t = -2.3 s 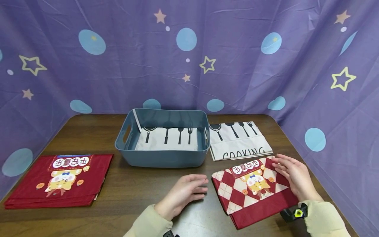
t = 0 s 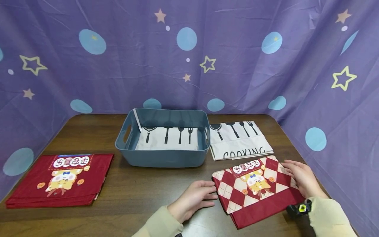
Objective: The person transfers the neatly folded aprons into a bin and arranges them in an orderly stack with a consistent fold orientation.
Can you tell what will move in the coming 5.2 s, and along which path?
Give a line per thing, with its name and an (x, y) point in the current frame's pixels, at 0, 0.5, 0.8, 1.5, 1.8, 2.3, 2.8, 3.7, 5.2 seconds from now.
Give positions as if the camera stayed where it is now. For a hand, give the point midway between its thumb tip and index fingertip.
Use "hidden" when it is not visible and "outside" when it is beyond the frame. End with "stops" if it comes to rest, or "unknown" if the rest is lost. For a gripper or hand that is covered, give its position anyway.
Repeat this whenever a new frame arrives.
left hand: (210, 186) (211, 186) (212, 186) (212, 188) (215, 187) (216, 188) (217, 187) (218, 189) (218, 192)
right hand: (280, 162) (278, 162) (277, 162) (277, 162) (278, 162) (277, 162) (275, 163) (274, 164) (272, 165)

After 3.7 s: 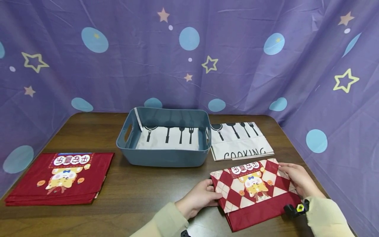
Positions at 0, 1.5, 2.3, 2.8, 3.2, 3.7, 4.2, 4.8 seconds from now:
red and cream checkered apron: (255, 192) (253, 192) (250, 192) (247, 190) (246, 189) (242, 187) (240, 186) (235, 182)
left hand: (218, 190) (219, 193) (215, 190) (211, 188) (209, 186) (205, 183) (201, 180) (196, 174)
right hand: (274, 166) (273, 166) (271, 166) (270, 166) (268, 165) (266, 164) (264, 163) (261, 160)

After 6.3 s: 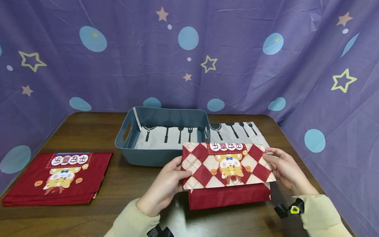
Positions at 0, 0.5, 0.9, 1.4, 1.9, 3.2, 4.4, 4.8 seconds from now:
red and cream checkered apron: (229, 174) (227, 172) (226, 170) (223, 167) (221, 165) (208, 160) (200, 161) (200, 161)
left hand: (188, 163) (184, 159) (182, 157) (179, 154) (174, 151) (162, 147) (154, 148) (154, 149)
right hand: (259, 152) (257, 151) (256, 151) (255, 148) (255, 142) (243, 140) (236, 142) (236, 142)

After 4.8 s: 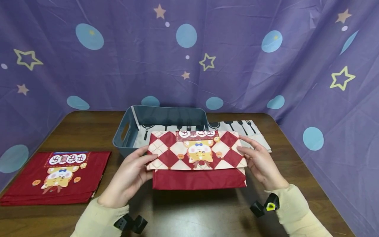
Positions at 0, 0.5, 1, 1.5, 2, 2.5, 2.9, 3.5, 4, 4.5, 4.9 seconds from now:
red and cream checkered apron: (198, 160) (197, 159) (195, 156) (193, 155) (192, 152) (190, 150) (188, 149) (186, 146) (184, 144) (181, 142) (179, 142)
left hand: (151, 148) (150, 147) (147, 144) (146, 143) (144, 140) (143, 138) (141, 137) (140, 135) (139, 133) (138, 131) (137, 130)
right hand: (234, 141) (233, 139) (233, 136) (231, 135) (230, 134) (228, 132) (227, 130) (224, 127) (222, 126) (218, 125) (217, 124)

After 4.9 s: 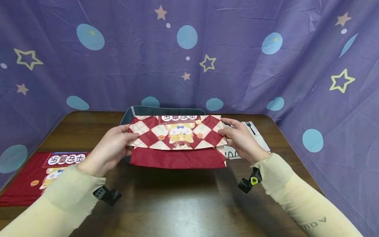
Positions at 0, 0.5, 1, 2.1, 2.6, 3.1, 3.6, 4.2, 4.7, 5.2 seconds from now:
red and cream checkered apron: (178, 142) (175, 138) (171, 133) (167, 126) (168, 127) (167, 127) (167, 129) (169, 135) (170, 142) (170, 142)
left hand: (136, 129) (134, 126) (130, 122) (121, 114) (123, 113) (124, 113) (123, 113) (122, 111) (124, 112) (125, 111)
right hand: (216, 124) (214, 120) (211, 115) (205, 111) (204, 111) (201, 111) (201, 114) (201, 115) (205, 114) (209, 111)

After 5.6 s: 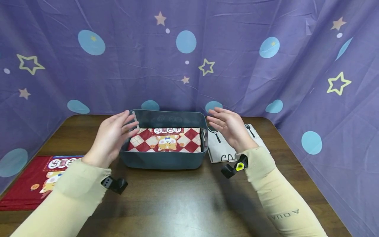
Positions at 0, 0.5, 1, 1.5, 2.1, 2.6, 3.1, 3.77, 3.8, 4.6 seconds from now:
left hand: (124, 110) (127, 109) (136, 113) (144, 118) (150, 125) (150, 132) (153, 137) (157, 139) (157, 139) (168, 142)
right hand: (212, 110) (213, 110) (217, 113) (218, 117) (220, 124) (221, 129) (221, 132) (224, 134) (225, 134) (232, 136)

